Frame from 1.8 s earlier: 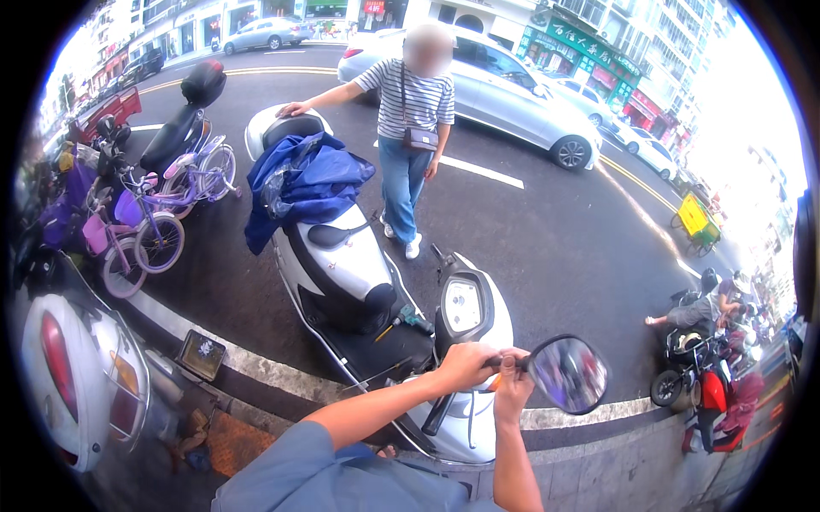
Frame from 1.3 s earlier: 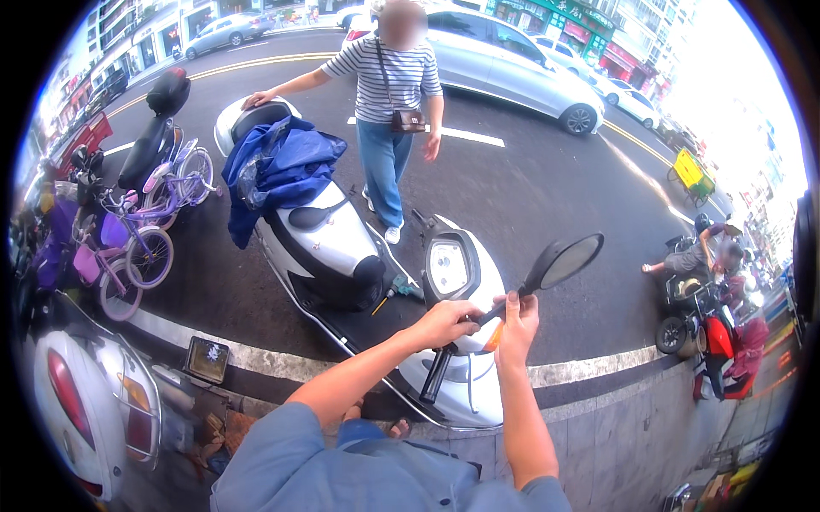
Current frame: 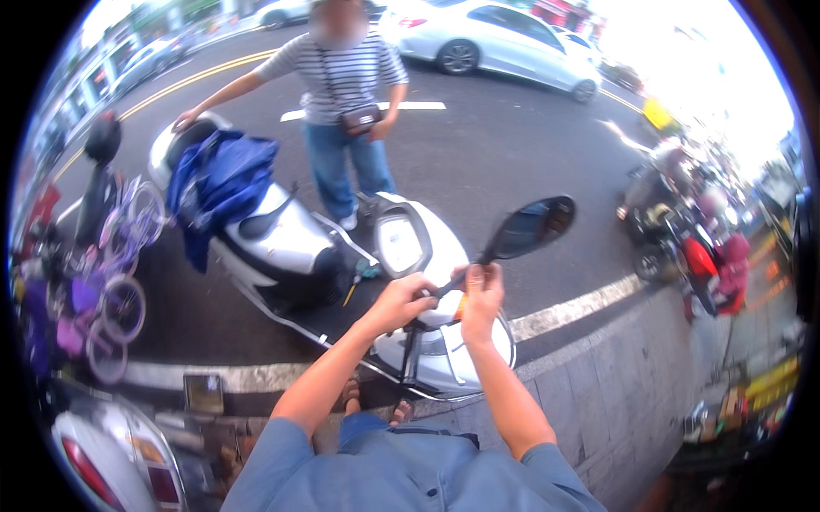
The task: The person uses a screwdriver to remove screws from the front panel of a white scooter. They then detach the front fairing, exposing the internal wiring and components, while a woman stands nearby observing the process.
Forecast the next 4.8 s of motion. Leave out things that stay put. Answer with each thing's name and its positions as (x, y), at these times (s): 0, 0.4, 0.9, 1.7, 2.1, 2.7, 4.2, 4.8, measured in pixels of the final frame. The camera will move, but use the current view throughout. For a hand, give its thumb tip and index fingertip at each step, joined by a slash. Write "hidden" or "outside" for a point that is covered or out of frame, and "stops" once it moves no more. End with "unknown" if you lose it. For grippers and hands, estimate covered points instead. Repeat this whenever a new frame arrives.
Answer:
black rear-view mirror: (523, 233) (355, 211) (383, 269) (364, 193) (530, 218) (433, 214) (359, 284) (359, 284)
long screwdriver: (363, 330) (363, 330) (363, 330) (363, 330) (363, 330) (363, 330) (363, 330) (342, 341)
scooter handlebar with speedometer: (400, 241) (400, 241) (400, 241) (400, 241) (400, 241) (400, 241) (459, 291) (412, 273)
left hand: (435, 304)/(433, 294) (430, 293)/(426, 282) (423, 293)/(419, 286) (431, 300)/(427, 293) (443, 315)/(441, 303) (405, 307)/(403, 297) (343, 368)/(338, 367) (324, 365)/(325, 372)
right hand: (473, 264)/(468, 264) (415, 269)/(420, 263) (428, 285)/(432, 273) (433, 257)/(429, 254) (521, 253)/(505, 250) (419, 268)/(409, 261) (427, 405)/(464, 401) (414, 373)/(433, 368)

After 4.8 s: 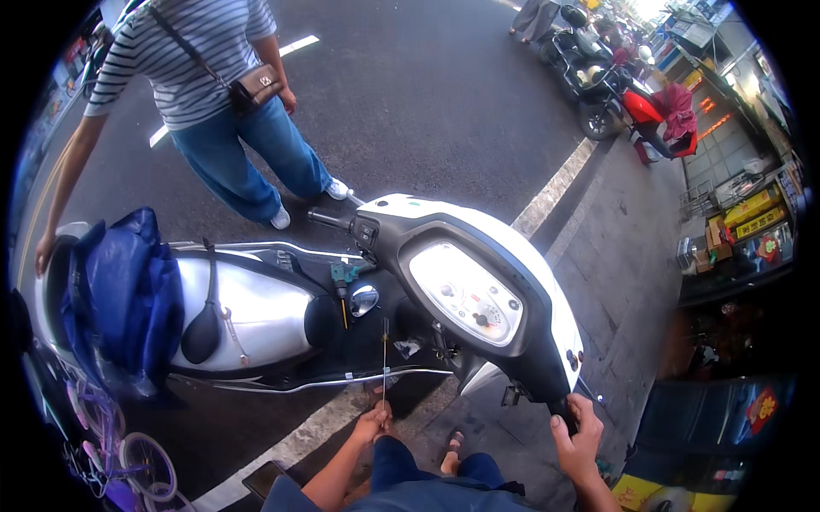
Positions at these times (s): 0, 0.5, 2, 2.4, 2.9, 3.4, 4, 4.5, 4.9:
long screwdriver: (386, 378) (349, 424) (508, 441) (493, 455) (508, 457) (539, 490) (436, 476) (390, 433) (370, 364)
scooter handlebar with speedometer: (466, 292) (466, 289) (417, 298) (417, 298) (417, 298) (417, 298) (417, 298) (417, 298) (418, 287)
left hand: (383, 411)/(389, 416) (337, 440)/(315, 438) (521, 349)/(533, 336) (525, 352)/(530, 345) (527, 344)/(530, 336) (357, 345)/(359, 348) (355, 328)/(354, 325) (344, 349)/(347, 345) (336, 198)/(343, 200)
right hand: (556, 419)/(570, 401) (554, 425)/(567, 412) (436, 488)/(459, 477) (428, 502)/(447, 492) (451, 511)/(468, 500) outside (429, 501)/(432, 499) (392, 475)/(403, 466) (378, 456)/(387, 430)

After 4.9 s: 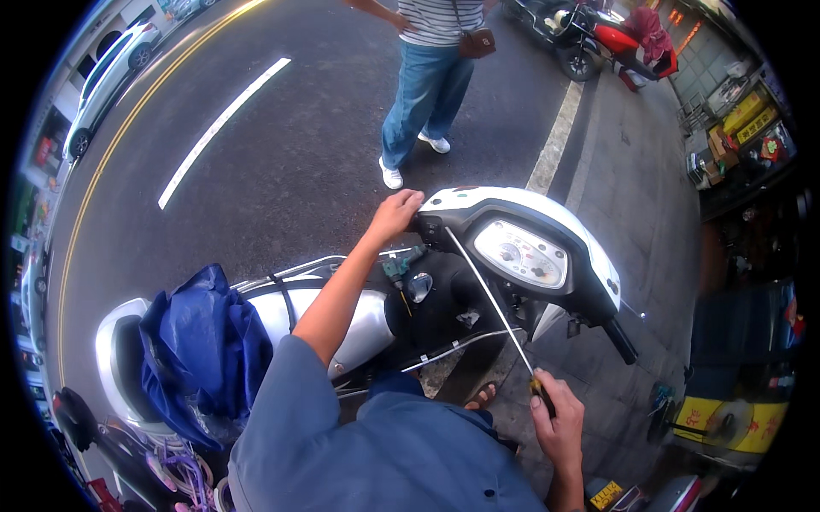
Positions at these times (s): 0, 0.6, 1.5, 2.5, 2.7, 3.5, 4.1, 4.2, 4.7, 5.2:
long screwdriver: (507, 326) (490, 289) (594, 314) (602, 414) (595, 403) (592, 410) (589, 406) (588, 405) (582, 411) (567, 410)
scooter handlebar with speedometer: (520, 253) (534, 266) (523, 262) (509, 262) (503, 259) (496, 256) (493, 246) (493, 246) (511, 253) (518, 258)
left hand: (420, 195)/(421, 196) (446, 190)/(449, 197) (448, 213)/(446, 185) (442, 203)/(442, 181) (439, 201)/(439, 181) (438, 198)/(441, 182) (443, 200)/(445, 173) (445, 198)/(453, 169) (529, 195)/(543, 186) (584, 231)/(592, 220)
right hand: (538, 402)/(541, 375) (525, 374)/(524, 341) (617, 426)/(624, 380) (579, 507)/(596, 486) (570, 508)/(587, 486) (562, 501)/(581, 479) (552, 494)/(574, 476) (550, 494)/(573, 476) (546, 497)/(565, 478) (550, 484)/(556, 473)

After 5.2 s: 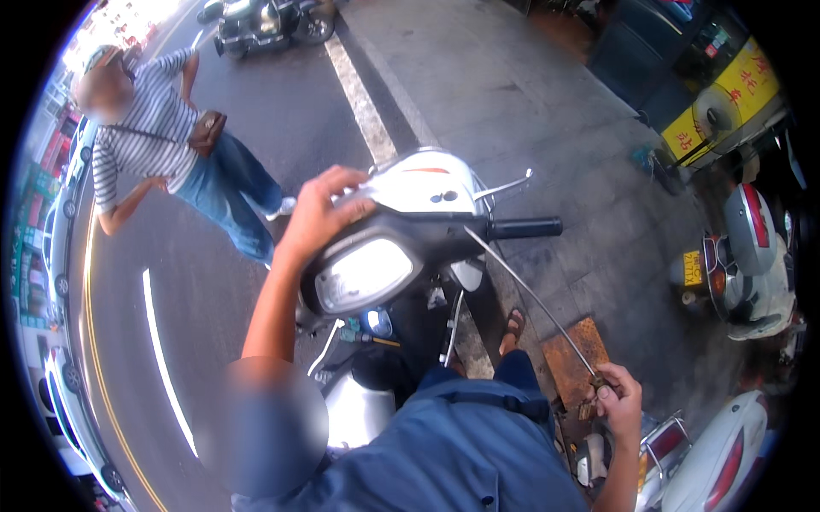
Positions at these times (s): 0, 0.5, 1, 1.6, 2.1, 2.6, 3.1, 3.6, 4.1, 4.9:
long screwdriver: (548, 316) (436, 321) (428, 318) hidden hidden hidden hidden hidden hidden hidden
white handlebar fairing: (391, 192) (391, 192) (391, 192) (391, 192) (391, 192) (391, 192) (395, 220) (402, 231) (410, 223) (446, 175)
scooter handlebar with speedometer: (364, 271) (350, 282) (350, 282) (345, 279) (358, 279) (369, 299) (365, 299) (373, 291) stops
left hand: (368, 201)/(367, 180) (316, 363)/(316, 358) (420, 410)/(416, 401) (478, 219)/(491, 216) (499, 224)/(500, 221) (510, 344)/(501, 366) (492, 376)/(481, 395) (530, 330)/(531, 346) (476, 286)/(456, 283) (508, 240)/(499, 244)
right hand: (599, 388)/(597, 370) (453, 340)/(452, 334) (451, 329)/(451, 325) (597, 253)/(595, 253) (484, 167)/(481, 170) (391, 183)/(389, 192) (300, 183)/(300, 203) (290, 190)/(294, 213) (289, 196)/(294, 210) (325, 168)/(329, 190)

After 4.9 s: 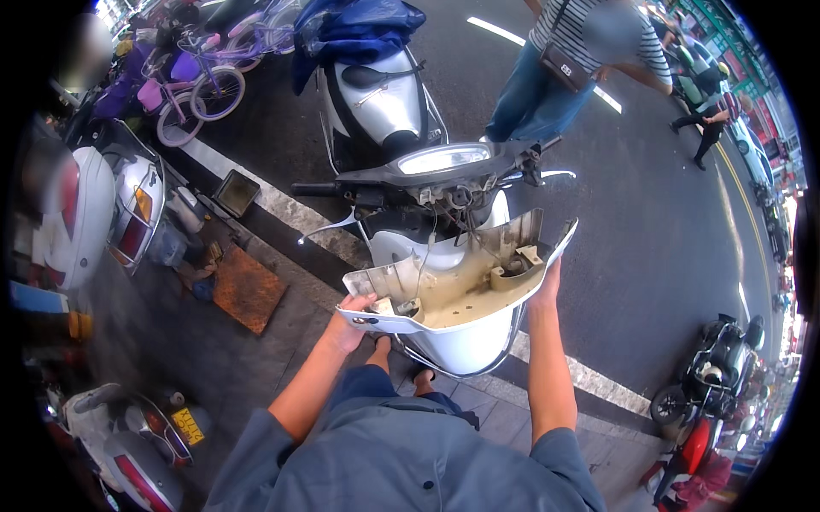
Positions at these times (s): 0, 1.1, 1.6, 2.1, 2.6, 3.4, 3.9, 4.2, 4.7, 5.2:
white handlebar fairing: (459, 288) (437, 291) (478, 280) (482, 278) (475, 293) stops
left hand: (369, 295)/(374, 290) (306, 252)/(327, 253) (373, 296)/(392, 290) (378, 311)/(395, 298) (372, 308)/(383, 292) (336, 190)/(341, 175) (339, 195)/(347, 185) (340, 194)/(349, 182) (344, 200)/(355, 182) (342, 191)/(355, 179)
right hand: (558, 252)/(540, 240) (520, 273)/(502, 264) (566, 228)/(543, 219) (549, 260)/(535, 253) (477, 321)/(466, 312) (363, 236)/(366, 228) (395, 207)/(389, 203) (394, 201)/(399, 200) (404, 206)/(405, 207) (402, 204)/(406, 205)

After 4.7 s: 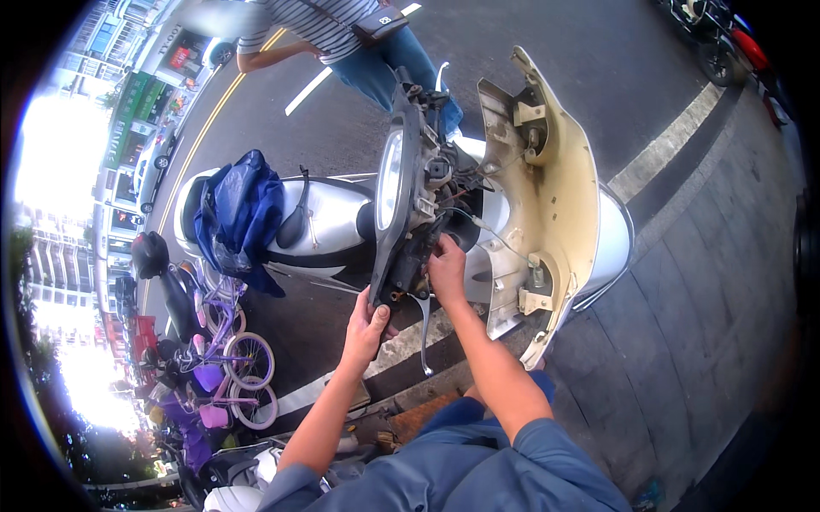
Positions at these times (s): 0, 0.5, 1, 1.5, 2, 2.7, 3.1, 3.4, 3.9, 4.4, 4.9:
left hand: (387, 306)/(378, 285) (377, 303)/(375, 284) (252, 104)/(268, 96) (407, 307)/(412, 304) (471, 415)/(475, 408) (419, 270)/(417, 260) (432, 290)/(415, 272) (433, 287)/(394, 262) (411, 285)/(403, 270) (358, 266)/(360, 250) (356, 253)/(357, 242)
right hand: (427, 247)/(428, 246) (423, 248)/(426, 245) (447, 245)/(446, 242) (461, 260)/(455, 257) (469, 267)/(474, 256) (465, 260)/(464, 249) (460, 260)/(459, 252) (455, 254)/(453, 245) (434, 252)/(427, 243) (423, 238)/(409, 224) (418, 238)/(403, 222)

